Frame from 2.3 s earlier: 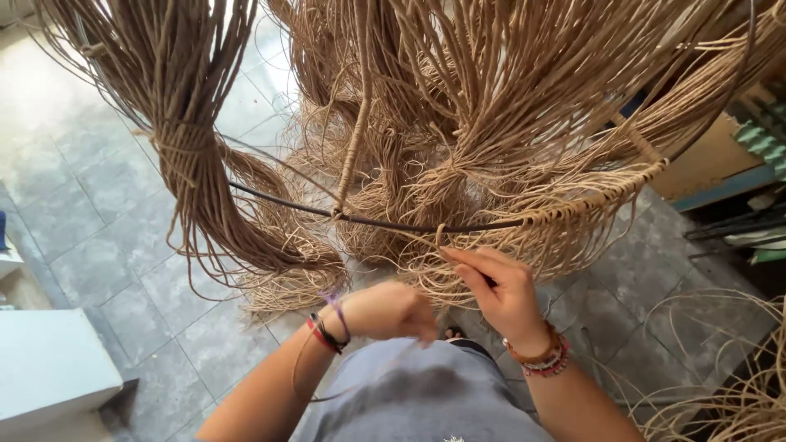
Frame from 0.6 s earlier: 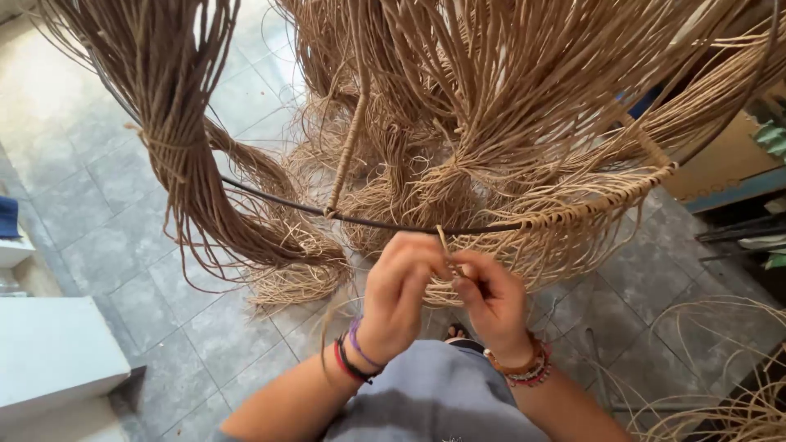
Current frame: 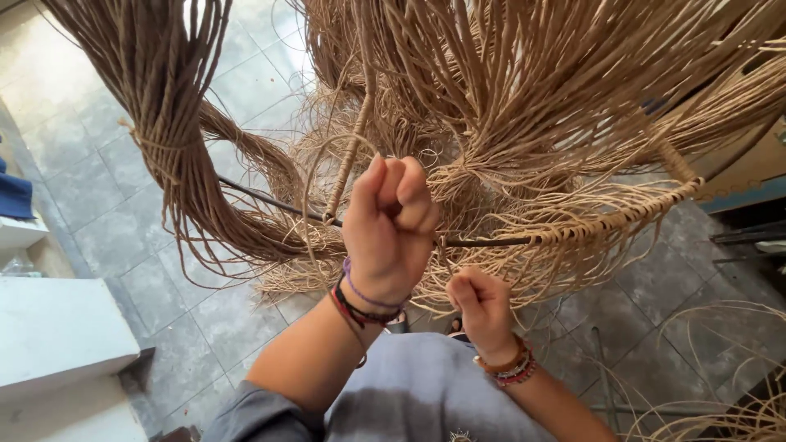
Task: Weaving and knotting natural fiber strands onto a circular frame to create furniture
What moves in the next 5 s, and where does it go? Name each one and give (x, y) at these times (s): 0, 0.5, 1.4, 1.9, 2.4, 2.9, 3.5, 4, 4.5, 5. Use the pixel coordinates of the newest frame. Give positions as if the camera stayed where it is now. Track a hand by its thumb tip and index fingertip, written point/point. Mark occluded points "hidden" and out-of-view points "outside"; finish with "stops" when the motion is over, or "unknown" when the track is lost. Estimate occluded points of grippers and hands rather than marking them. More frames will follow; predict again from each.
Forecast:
tan fiber strand: (443, 249) (451, 251) (455, 246) (520, 266) (508, 266) hidden hidden hidden hidden hidden
left hand: (381, 159)/(384, 207) (395, 329)/(418, 351) (451, 246)/(439, 232) (534, 248)/(525, 239) (498, 269)/(492, 235) (512, 338)/(543, 325) outside outside outside outside
right hand: (456, 273)/(458, 305) (470, 272)/(426, 261) (454, 258)/(459, 283) (495, 280)/(478, 279) (565, 316)/(569, 320) outside outside outside outside outside

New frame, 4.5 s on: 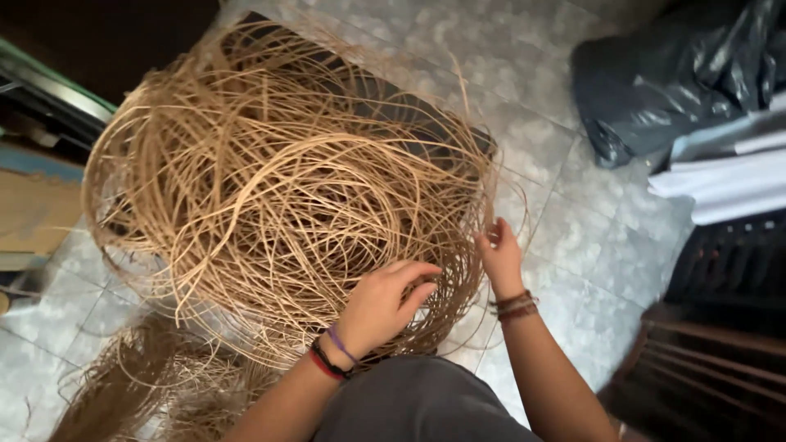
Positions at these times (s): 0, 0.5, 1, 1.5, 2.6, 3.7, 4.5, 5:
tan fiber strand: (489, 209) (481, 299) (503, 328) (510, 289) outside outside outside outside
left hand: (437, 283)/(440, 268) (448, 279)/(509, 293) (484, 337)/(494, 359) (325, 387)/(352, 349) outside outside outside outside
right hand: (476, 233)/(500, 217) (494, 314)/(488, 323) (534, 344)/(485, 310) (527, 289)/(513, 313) outside outside outside outside

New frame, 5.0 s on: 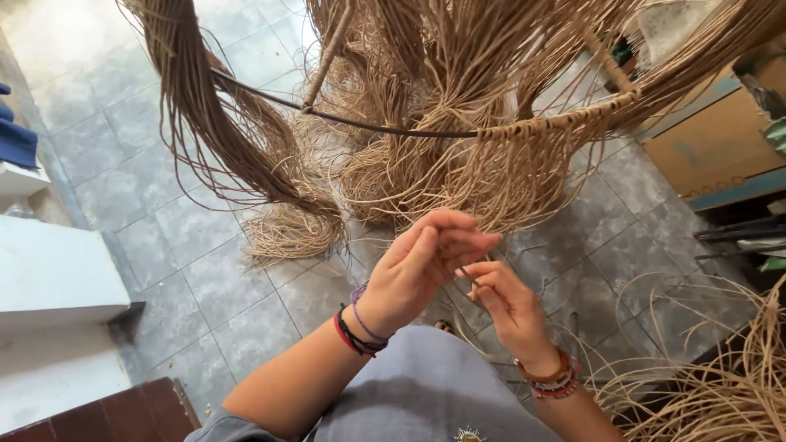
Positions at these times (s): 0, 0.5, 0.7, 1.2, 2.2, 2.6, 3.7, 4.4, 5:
tan fiber strand: (467, 276) (451, 282) (470, 278) (470, 244) (476, 262) (465, 260) (449, 236) (428, 108) (436, 186)
left hand: (430, 230)/(475, 218) (395, 205)/(431, 214) (410, 209)/(384, 160) (379, 235)/(384, 240) (448, 268)/(457, 263) (461, 285)/(484, 228) (405, 226)/(406, 228) (406, 195)/(421, 153) (418, 237)/(414, 232)
right hand: (481, 285)/(471, 300) (463, 288)/(449, 294) (475, 279)/(469, 278) (552, 281)/(544, 286) (504, 273)/(502, 284) (456, 272)/(463, 280) (490, 248)/(493, 263) (460, 127)/(461, 113) (437, 207)/(429, 183)

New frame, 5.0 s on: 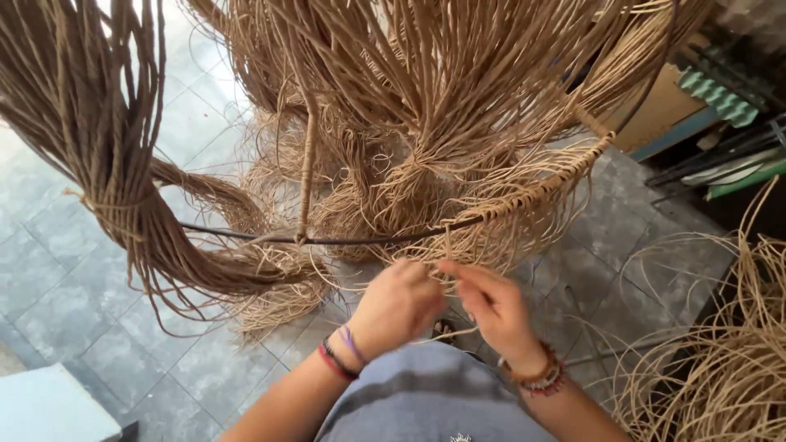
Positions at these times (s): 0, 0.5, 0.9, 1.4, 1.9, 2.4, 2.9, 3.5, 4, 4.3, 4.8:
left hand: (441, 307)/(435, 302) (459, 232)/(445, 213) (462, 280)/(456, 265) (451, 307)/(445, 303) (451, 299)/(453, 300) (461, 282)/(457, 286) (454, 362)/(458, 356) (457, 340)/(450, 351) (470, 288)/(459, 308) (461, 297)/(458, 298) (434, 333)/(424, 339)
right hand: (460, 285)/(445, 262) (477, 253)/(468, 243) (467, 267)/(465, 274) (454, 282)/(457, 277) (450, 267)/(450, 261) (454, 267)/(453, 259) (454, 269)/(451, 259) (459, 266)/(449, 258) (463, 269)/(444, 257) (463, 266)/(446, 255) (459, 268)/(440, 259)

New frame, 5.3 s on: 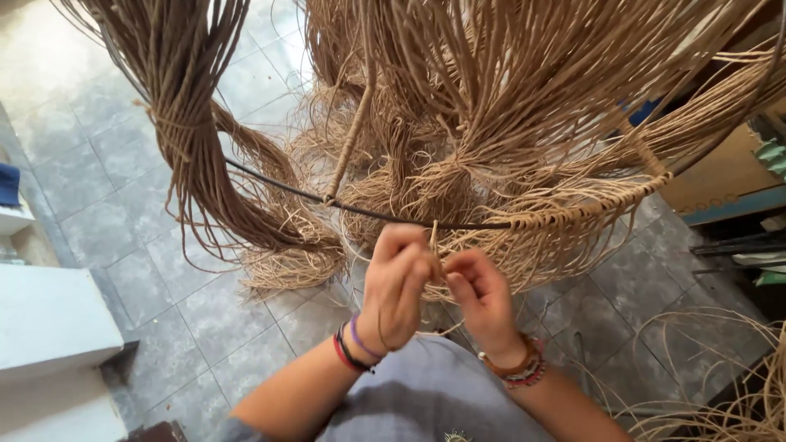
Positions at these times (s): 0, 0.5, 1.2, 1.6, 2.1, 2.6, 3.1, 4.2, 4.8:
tan fiber strand: (435, 248) (447, 252) (430, 251) (423, 243) (434, 243) (473, 249) (498, 257) hidden hidden
left hand: (423, 266)/(440, 277) (397, 144)/(393, 196) (443, 351)/(428, 337) (422, 246)/(428, 211) (420, 234)/(414, 222) (483, 243)/(462, 240) (504, 240)/(485, 235) outside outside
right hand: (453, 271)/(448, 266) (457, 270)/(455, 309) (458, 271)/(404, 260) (427, 257)/(427, 270) (440, 251)/(447, 284) (470, 266)/(465, 268) (496, 269)/(480, 281) outside outside

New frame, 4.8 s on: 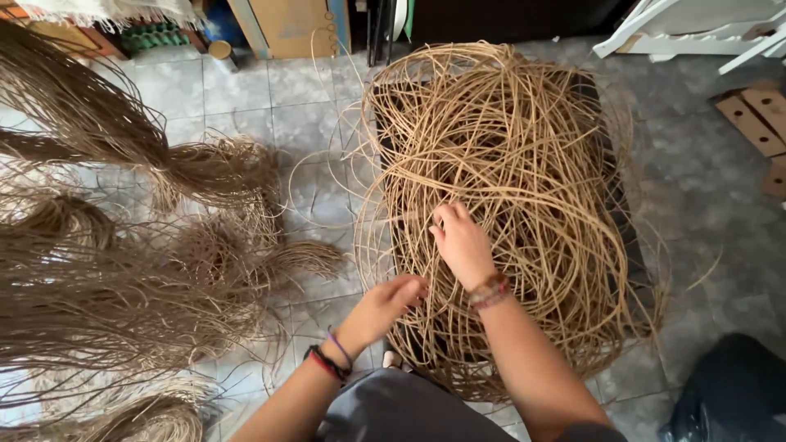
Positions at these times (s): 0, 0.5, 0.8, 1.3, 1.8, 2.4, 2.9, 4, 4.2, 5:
tan fiber strand: (442, 209) (443, 216) (483, 284) (497, 275) (475, 251) (477, 245) (508, 265) (308, 306) (263, 370) outside
left hand: (415, 282)/(426, 282) (410, 238)/(433, 245) (462, 236)/(488, 260) (478, 287)/(486, 297) (475, 210)/(485, 229) (476, 208)/(486, 223) (436, 223)/(457, 215) (217, 329)/(253, 322) (242, 357)/(272, 382) outside
right hand: (428, 232)/(436, 224) (442, 222)/(442, 216) (471, 276)/(453, 269) (526, 273)/(505, 279) (503, 295)/(482, 314) (497, 299)/(494, 322) (493, 281)/(484, 300) (330, 326)/(336, 345) (276, 337)/(267, 342) outside

